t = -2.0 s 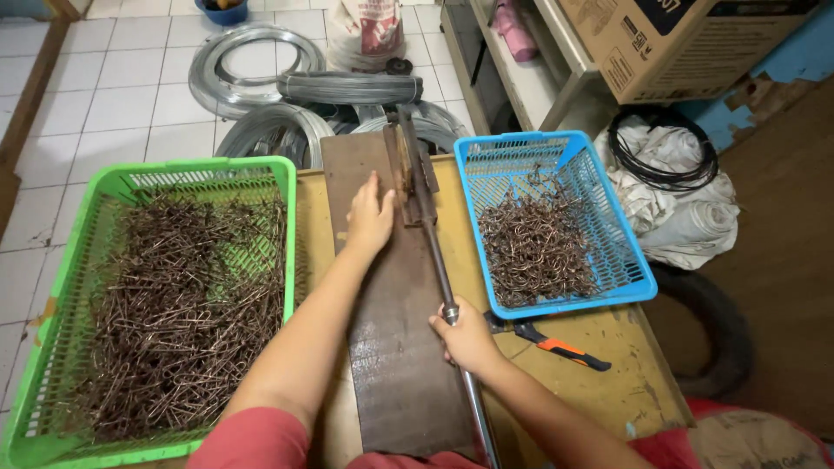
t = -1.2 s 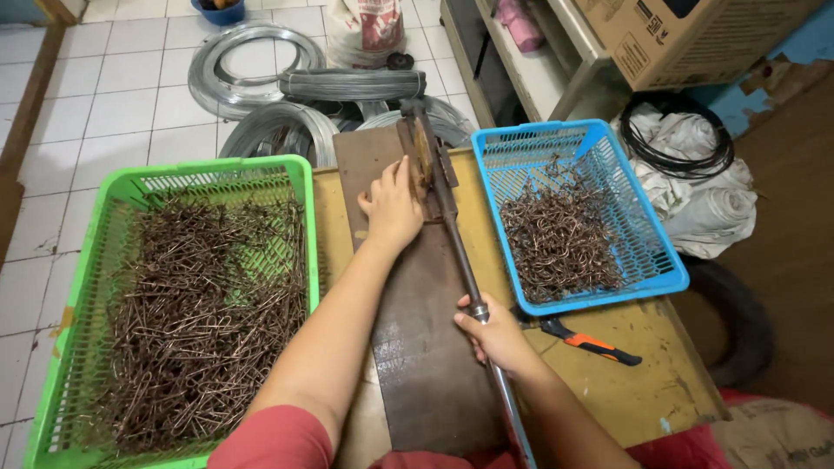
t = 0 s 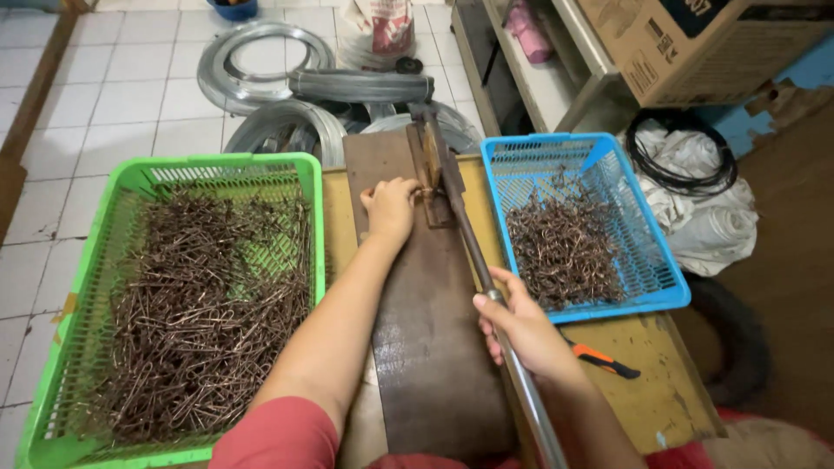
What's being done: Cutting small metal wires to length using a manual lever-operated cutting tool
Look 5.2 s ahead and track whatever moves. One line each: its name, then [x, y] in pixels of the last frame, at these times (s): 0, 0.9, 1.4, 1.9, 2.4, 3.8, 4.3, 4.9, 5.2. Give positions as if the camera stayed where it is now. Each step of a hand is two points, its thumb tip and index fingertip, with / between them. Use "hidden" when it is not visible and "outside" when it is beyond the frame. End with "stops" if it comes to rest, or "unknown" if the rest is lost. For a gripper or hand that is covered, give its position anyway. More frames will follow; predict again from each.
long steel cutter lever: [494, 298] [494, 310] [478, 320] [478, 320] [472, 318] [481, 320] stops
small bent copper wire: [424, 190] [421, 188] [411, 178] hidden hidden hidden hidden hidden hidden
left hand: [413, 192]/[420, 188] [426, 187]/[422, 183] [415, 180]/[415, 179] [444, 236]/[448, 240] [552, 268]/[534, 224] [301, 243]/[291, 239] [284, 234]/[288, 235] [270, 206]/[261, 195] [302, 220]/[300, 214]
right hand: [476, 297]/[488, 272] [476, 310]/[479, 290] [464, 334]/[479, 282] [465, 330]/[472, 276] [458, 324]/[464, 332] [470, 331]/[478, 276] stops

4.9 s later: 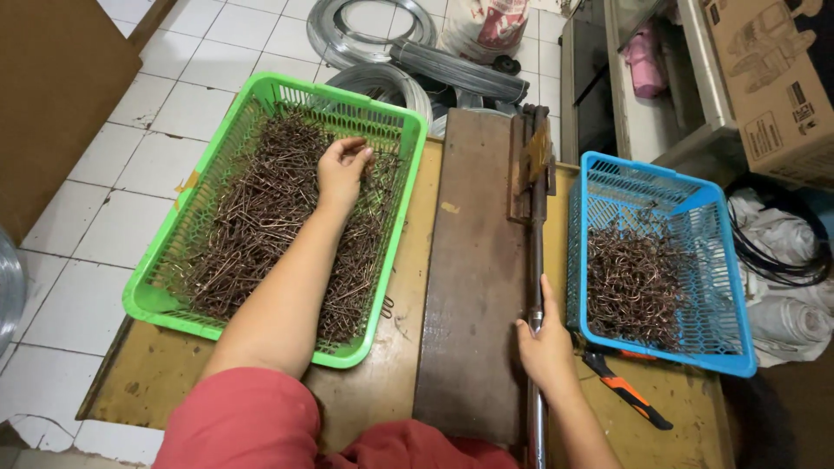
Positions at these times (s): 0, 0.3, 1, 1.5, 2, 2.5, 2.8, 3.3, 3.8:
long steel cutter lever: [536, 318] [536, 317] [537, 316] [536, 320] [556, 321] [601, 276] [591, 281] [586, 285] [571, 297]
small bent copper wire: hidden hidden hidden hidden [455, 169] [501, 187] [499, 184] [505, 185] [513, 181]
left hand: [370, 152]/[365, 139] [394, 174]/[392, 168] [360, 159]/[344, 133] [351, 146]/[360, 145] [451, 181]/[459, 161] [486, 187]/[501, 184] [484, 184]/[498, 180] [500, 183]/[508, 180] [516, 184]/[516, 167]
right hand: [522, 324]/[545, 276] [523, 325]/[546, 276] [523, 324]/[546, 276] [523, 327]/[545, 278] [533, 328]/[557, 278] [585, 289]/[597, 242] [575, 293]/[589, 245] [570, 303]/[585, 254] [552, 311]/[574, 261]

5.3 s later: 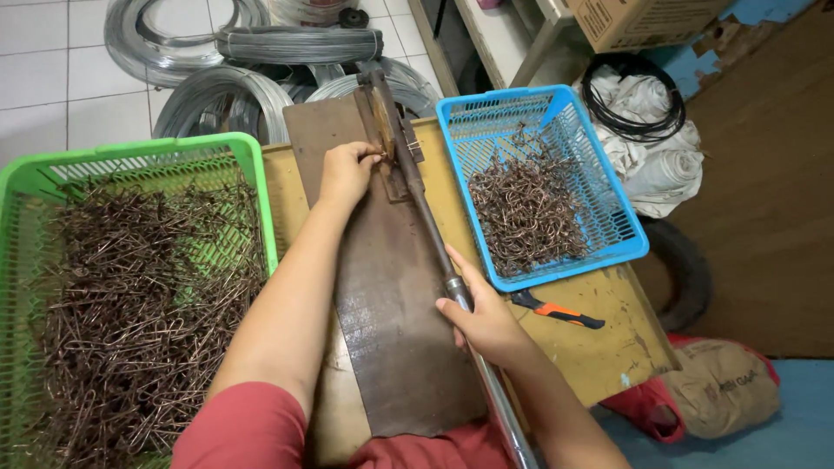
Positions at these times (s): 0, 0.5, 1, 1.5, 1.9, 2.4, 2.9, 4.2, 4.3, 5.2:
left hand: [378, 155]/[381, 151] [377, 155]/[381, 149] [435, 161]/[432, 129] [503, 230]/[500, 187] [498, 232]/[500, 191] [498, 233]/[505, 191] [498, 235]/[502, 191] [365, 165]/[372, 149] [365, 165]/[371, 147] [373, 158]/[376, 151]
right hand: [443, 302]/[448, 247] [440, 304]/[445, 249] [441, 305]/[446, 250] [432, 313]/[449, 265] [441, 306]/[443, 269] [449, 308]/[451, 270] [449, 307]/[447, 266] [436, 305]/[447, 261] [434, 306]/[446, 261] [453, 295]/[467, 234]

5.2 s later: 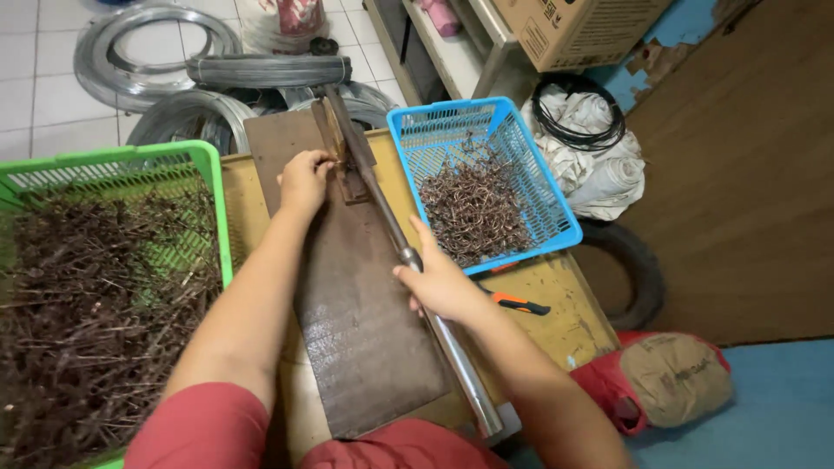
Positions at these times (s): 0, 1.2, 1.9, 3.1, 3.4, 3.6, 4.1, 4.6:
long steel cutter lever: [409, 257] [402, 276] [402, 272] [405, 274] [408, 273] [409, 273] [412, 272] [416, 256]
small bent copper wire: [336, 162] [312, 156] hidden hidden hidden hidden hidden hidden
small bent copper wire: hidden hidden hidden hidden hidden [204, 232] [300, 180] [338, 161]
left hand: [331, 162]/[333, 157] [304, 157]/[303, 156] [465, 217]/[449, 169] [210, 260]/[207, 247] [215, 258]/[215, 259] [198, 222]/[204, 227] [294, 184]/[294, 183] [333, 165]/[334, 166]
right hand: [398, 274]/[411, 221] [387, 282]/[402, 244] [389, 278]/[402, 265] [394, 280]/[401, 247] [397, 280]/[401, 248] [396, 279]/[403, 248] [397, 281]/[402, 237] [403, 269]/[404, 225]

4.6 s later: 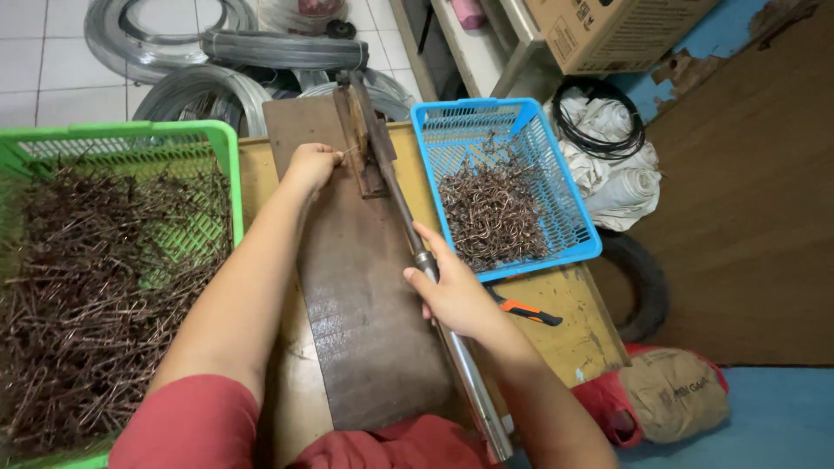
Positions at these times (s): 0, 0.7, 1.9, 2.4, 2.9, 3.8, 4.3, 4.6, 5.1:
long steel cutter lever: [425, 262] [426, 267] [421, 270] [418, 268] [418, 265] [418, 278] stops
left hand: [342, 157]/[343, 157] [344, 142]/[340, 147] [354, 145]/[353, 145] [443, 179]/[448, 141] [458, 234]/[475, 209] [456, 244]/[472, 215] [455, 244]/[474, 212] [458, 241]/[477, 208] [336, 137]/[319, 115]
right hand: [411, 275]/[415, 228] [413, 278]/[418, 233] [409, 281]/[413, 238] [405, 278]/[411, 237] [402, 272]/[413, 246] [412, 286]/[419, 268] [413, 283]/[421, 259] [416, 283]/[420, 264] [411, 286]/[414, 233]

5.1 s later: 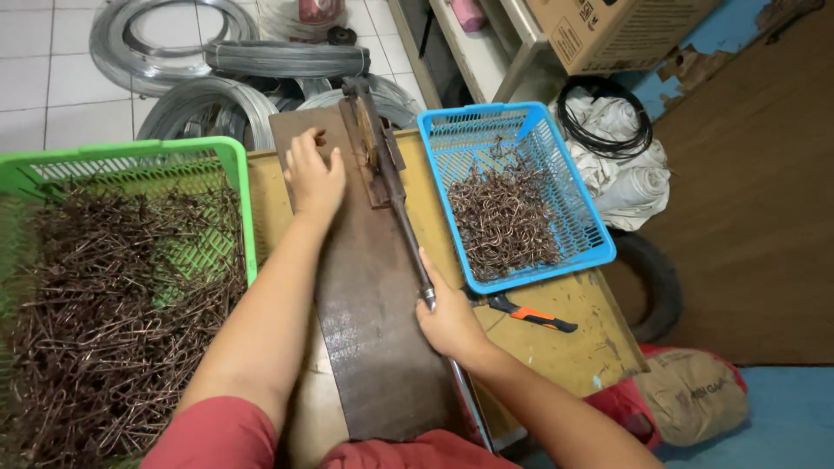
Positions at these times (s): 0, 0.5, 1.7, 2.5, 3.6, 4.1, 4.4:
long steel cutter lever: [429, 296] [428, 295] [445, 252] [430, 295] stops
small bent copper wire: hidden [362, 159] [365, 173] [375, 170] hidden hidden hidden
left hand: [337, 152]/[319, 131] [357, 158]/[359, 154] [358, 179]/[358, 172] [372, 172]/[371, 163] [330, 210]/[339, 188] [228, 267]/[216, 261] [229, 271]/[217, 270]
right hand: [418, 305]/[420, 249] [416, 307]/[418, 251] [434, 274]/[431, 214] [417, 308]/[422, 255] [414, 303]/[417, 255] stops

